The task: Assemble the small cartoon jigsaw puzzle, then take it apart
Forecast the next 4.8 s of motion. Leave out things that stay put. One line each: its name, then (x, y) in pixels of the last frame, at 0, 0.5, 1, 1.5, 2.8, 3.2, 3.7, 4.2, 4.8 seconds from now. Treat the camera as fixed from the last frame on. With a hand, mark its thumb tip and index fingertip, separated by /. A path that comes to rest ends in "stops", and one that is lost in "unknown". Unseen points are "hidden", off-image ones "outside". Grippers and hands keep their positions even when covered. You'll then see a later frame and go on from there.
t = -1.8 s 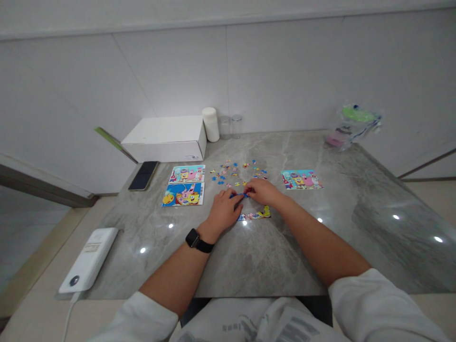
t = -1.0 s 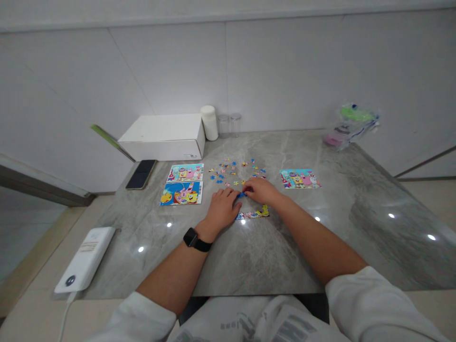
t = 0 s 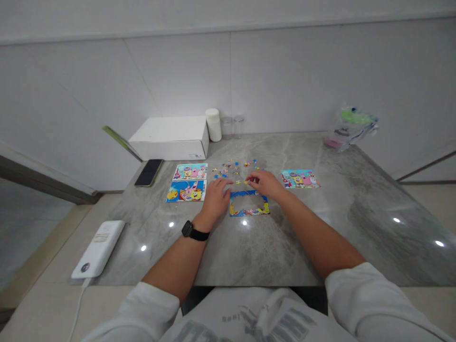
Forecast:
left hand: (229, 189)/(233, 185) (225, 191)/(224, 182) (231, 211)/(233, 199) (231, 210)/(233, 200) (229, 210)/(230, 205) (229, 210)/(232, 205) (229, 208)/(232, 206) (227, 204)/(231, 202) (226, 202)/(228, 199)
right hand: (250, 183)/(246, 182) (267, 194)/(264, 191) (266, 209)/(260, 197) (264, 210)/(259, 198) (263, 212)/(260, 203) (262, 212)/(260, 202) (262, 212)/(258, 203) (264, 202)/(260, 194) (264, 203)/(259, 195)

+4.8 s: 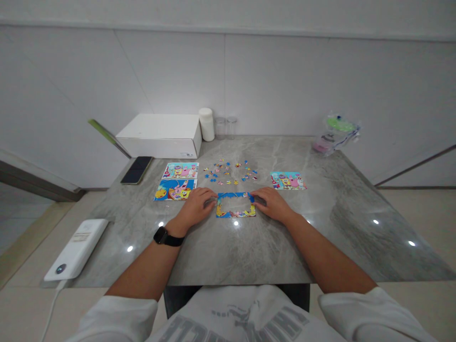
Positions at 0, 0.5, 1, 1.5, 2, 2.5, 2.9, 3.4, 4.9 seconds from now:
left hand: (215, 202)/(218, 199) (213, 198)/(216, 194) (210, 196)/(215, 191) (208, 195)/(213, 191) (210, 197)/(215, 192) stops
right hand: (253, 204)/(248, 196) (260, 193)/(255, 190) (263, 181)/(260, 178) (259, 175)/(255, 174) (257, 179)/(260, 179) (245, 167)/(241, 164) (246, 166)/(243, 166) (242, 165)/(237, 166) (228, 167)/(227, 166)

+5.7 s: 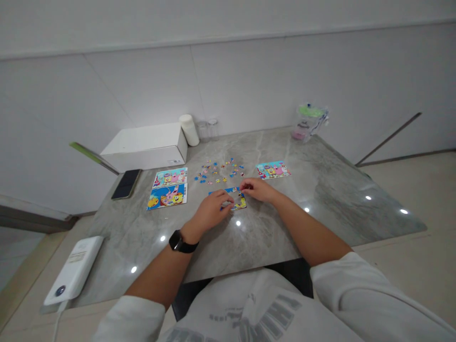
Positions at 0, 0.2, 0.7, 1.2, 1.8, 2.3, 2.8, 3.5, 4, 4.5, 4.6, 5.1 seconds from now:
small multicolored jigsaw piece: (241, 188) (240, 192) (239, 199) (238, 199) (239, 200) (239, 201) (240, 199) (240, 201) (240, 201) hidden hidden hidden
left hand: (231, 206)/(233, 205) (233, 210)/(236, 208) (236, 217)/(241, 210) (236, 218)/(241, 211) (237, 221)/(242, 211) (238, 221)/(242, 212) (238, 220)/(243, 212) (240, 218)/(243, 211) (226, 207)/(228, 200) (214, 213)/(213, 198) (213, 212)/(213, 197) (213, 205)/(213, 193)
right hand: (243, 192)/(240, 192) (243, 194)/(239, 195) (241, 199)/(238, 201) (241, 198)/(239, 201) (242, 200)/(239, 201) (241, 200)/(238, 200) (242, 198)/(238, 196) (242, 198)/(238, 198) (244, 193)/(241, 190) (245, 208)/(237, 197) (245, 207)/(238, 196) (243, 202)/(237, 193)

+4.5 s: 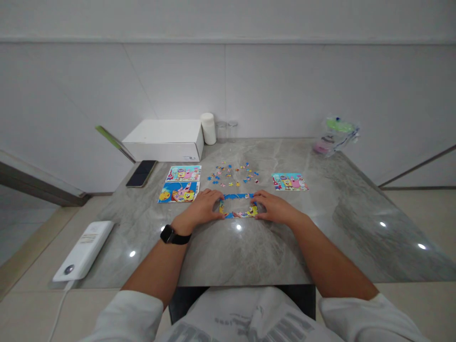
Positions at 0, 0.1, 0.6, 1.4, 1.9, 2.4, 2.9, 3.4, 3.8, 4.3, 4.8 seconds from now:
left hand: (223, 217)/(224, 201) (223, 216)/(225, 200) (224, 209)/(226, 197) (223, 206)/(224, 199) (221, 196)/(223, 194) (215, 186)/(217, 186) (216, 187)/(219, 184) (215, 187)/(217, 182) (219, 184)/(219, 179) (231, 185)/(230, 183) (231, 187)/(228, 184)
right hand: (256, 218)/(250, 204) (256, 217)/(250, 204) (255, 211)/(250, 201) (256, 205)/(252, 201) (256, 198)/(252, 196) (262, 187)/(258, 186) (268, 181)/(265, 179) (264, 171)/(262, 169) (263, 176)/(259, 176) (257, 172)/(254, 173) (248, 179)/(245, 179)

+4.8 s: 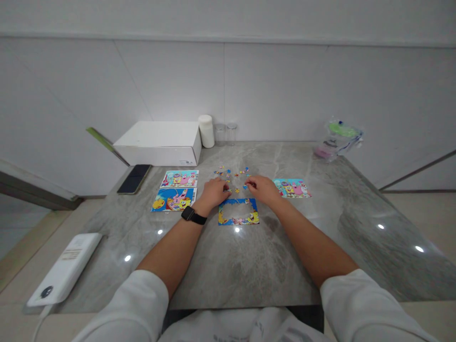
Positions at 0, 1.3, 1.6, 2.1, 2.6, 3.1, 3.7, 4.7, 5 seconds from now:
small yellow jigsaw piece: (230, 191) (238, 184) (239, 181) (241, 184) (247, 196) (250, 206) (247, 211) stops
left hand: (230, 193)/(227, 190) (238, 188)/(238, 181) (236, 181)/(238, 177) (239, 186)/(237, 190) (245, 197)/(244, 200) (241, 210)/(239, 208) (238, 215)/(236, 214) (239, 216)/(236, 215) (242, 218)/(237, 217)
right hand: (248, 185)/(245, 185) (241, 184)/(241, 187) (242, 184)/(243, 188) (244, 183)/(243, 185) (252, 198)/(249, 198) (253, 207)/(250, 207) (251, 212)/(248, 213) stops

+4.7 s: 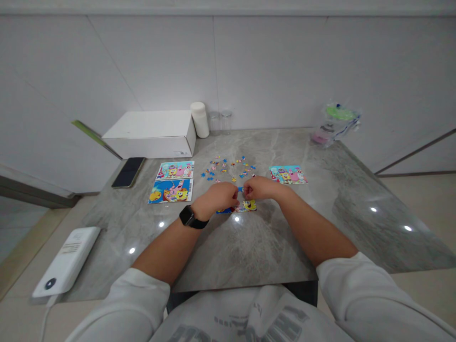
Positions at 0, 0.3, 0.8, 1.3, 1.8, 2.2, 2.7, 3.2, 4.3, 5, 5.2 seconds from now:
left hand: (237, 204)/(234, 203) (239, 206)/(235, 205) (242, 201)/(237, 202) (214, 197)/(217, 185) (214, 199)/(217, 190) (206, 174)/(204, 172) (204, 171)/(204, 169) (203, 171)/(202, 168) (211, 174)/(211, 170) (216, 176)/(216, 171) (221, 179)/(221, 174)
right hand: (249, 198)/(247, 198) (250, 200)/(248, 199) (251, 201)/(249, 200) (257, 195)/(253, 188) (256, 195)/(251, 191) (256, 181)/(254, 179) (249, 179)/(246, 179) (237, 179)/(237, 178) (240, 181)/(237, 179) (242, 183)/(240, 182) (241, 182)/(240, 181)

